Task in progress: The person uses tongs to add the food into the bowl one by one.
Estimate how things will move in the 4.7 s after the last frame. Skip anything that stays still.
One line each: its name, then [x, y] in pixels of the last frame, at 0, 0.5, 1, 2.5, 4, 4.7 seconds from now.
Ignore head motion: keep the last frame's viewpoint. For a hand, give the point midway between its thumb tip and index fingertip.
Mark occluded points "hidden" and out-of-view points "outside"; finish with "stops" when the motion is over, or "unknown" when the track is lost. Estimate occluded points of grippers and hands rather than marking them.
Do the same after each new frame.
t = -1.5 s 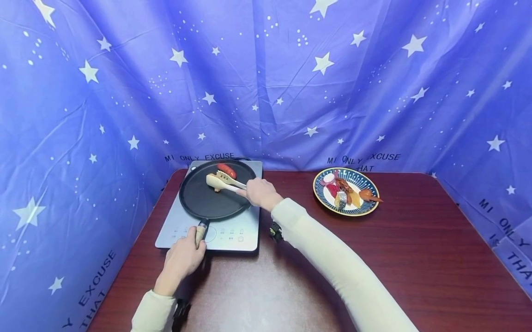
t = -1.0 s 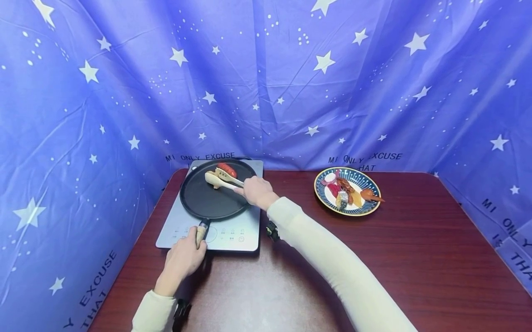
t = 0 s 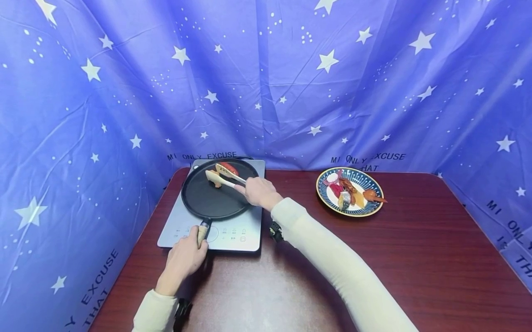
cream-tipped kitchen tongs: [230, 180] [235, 174] [266, 175] [363, 202] [361, 208] [362, 202]
right hand: [249, 191] [259, 188] [290, 191] [389, 224] [386, 229] [387, 222]

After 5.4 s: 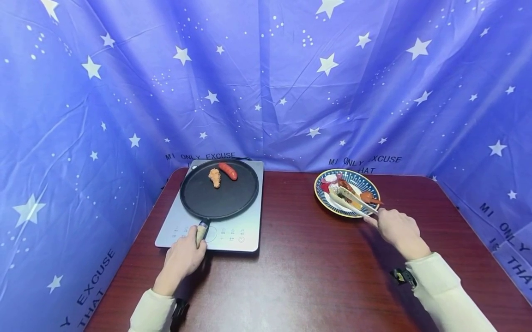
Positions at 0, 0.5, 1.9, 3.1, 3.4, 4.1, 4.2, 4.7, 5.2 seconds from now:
cream-tipped kitchen tongs: [357, 202] [356, 201] [354, 203] [362, 196] [362, 196] [340, 187] [335, 186] [304, 185] [276, 188]
gray and yellow fish piece: [343, 198] [342, 196] [339, 193] [340, 182] [339, 180] [319, 173] [313, 173] [281, 173] [252, 178]
right hand: [382, 222] [380, 218] [383, 221] [390, 218] [390, 216] [372, 207] [369, 207] [339, 206] [309, 206]

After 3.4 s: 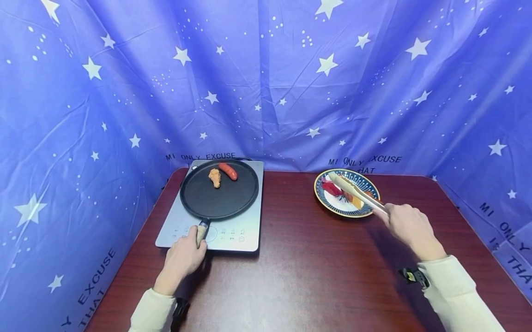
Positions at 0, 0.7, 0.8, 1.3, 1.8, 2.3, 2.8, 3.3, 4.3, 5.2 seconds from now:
cream-tipped kitchen tongs: [362, 196] [340, 187] [335, 186] [304, 185] [276, 188] [255, 196] [244, 199] [237, 203] [233, 201] [227, 196]
gray and yellow fish piece: [338, 180] [318, 173] [313, 173] [280, 172] [252, 178] [232, 187] [223, 191] [215, 196] [212, 196] [208, 191]
right hand: [390, 216] [372, 206] [368, 207] [338, 205] [309, 206] [287, 210] [276, 212] [268, 214] [263, 212] [252, 206]

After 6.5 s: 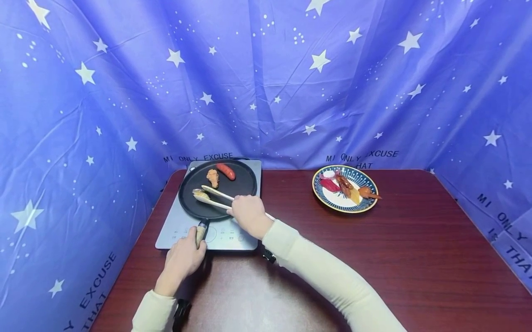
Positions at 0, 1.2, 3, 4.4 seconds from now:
cream-tipped kitchen tongs: [219, 198] [233, 184] [352, 186] [359, 186]
right hand: [241, 211] [260, 198] [378, 200] [379, 198]

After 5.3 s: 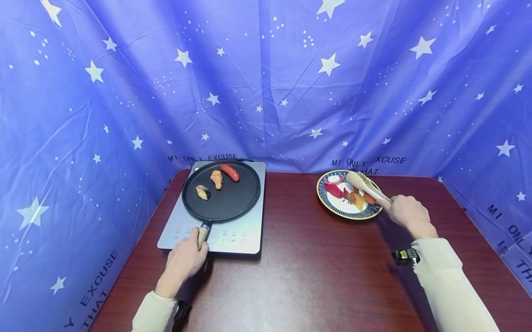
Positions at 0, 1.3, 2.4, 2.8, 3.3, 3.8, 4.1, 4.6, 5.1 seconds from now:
cream-tipped kitchen tongs: [371, 190] [370, 189] [349, 186] [331, 183] [307, 182] [278, 186] [265, 189] [252, 192] [243, 195]
reddish-brown bacon strip: [356, 186] [355, 184] [332, 180] [315, 179] [289, 178] [260, 184] [249, 189] [238, 194] [232, 197]
right hand: [392, 206] [391, 207] [374, 205] [361, 206] [336, 203] [307, 207] [294, 209] [280, 211] [272, 211]

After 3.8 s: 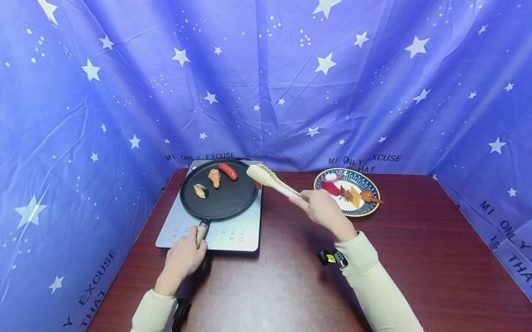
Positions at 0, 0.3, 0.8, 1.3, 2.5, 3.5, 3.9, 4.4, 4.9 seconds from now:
cream-tipped kitchen tongs: [276, 184] [263, 187] [251, 190] [242, 194] [232, 199] [231, 195] [227, 194] stops
reddish-brown bacon strip: [258, 183] [247, 187] [237, 192] [230, 195] [222, 200] [221, 196] [218, 195] [216, 194] [215, 192]
right hand: [304, 204] [292, 207] [278, 209] [270, 209] [257, 211] [255, 206] [251, 205] stops

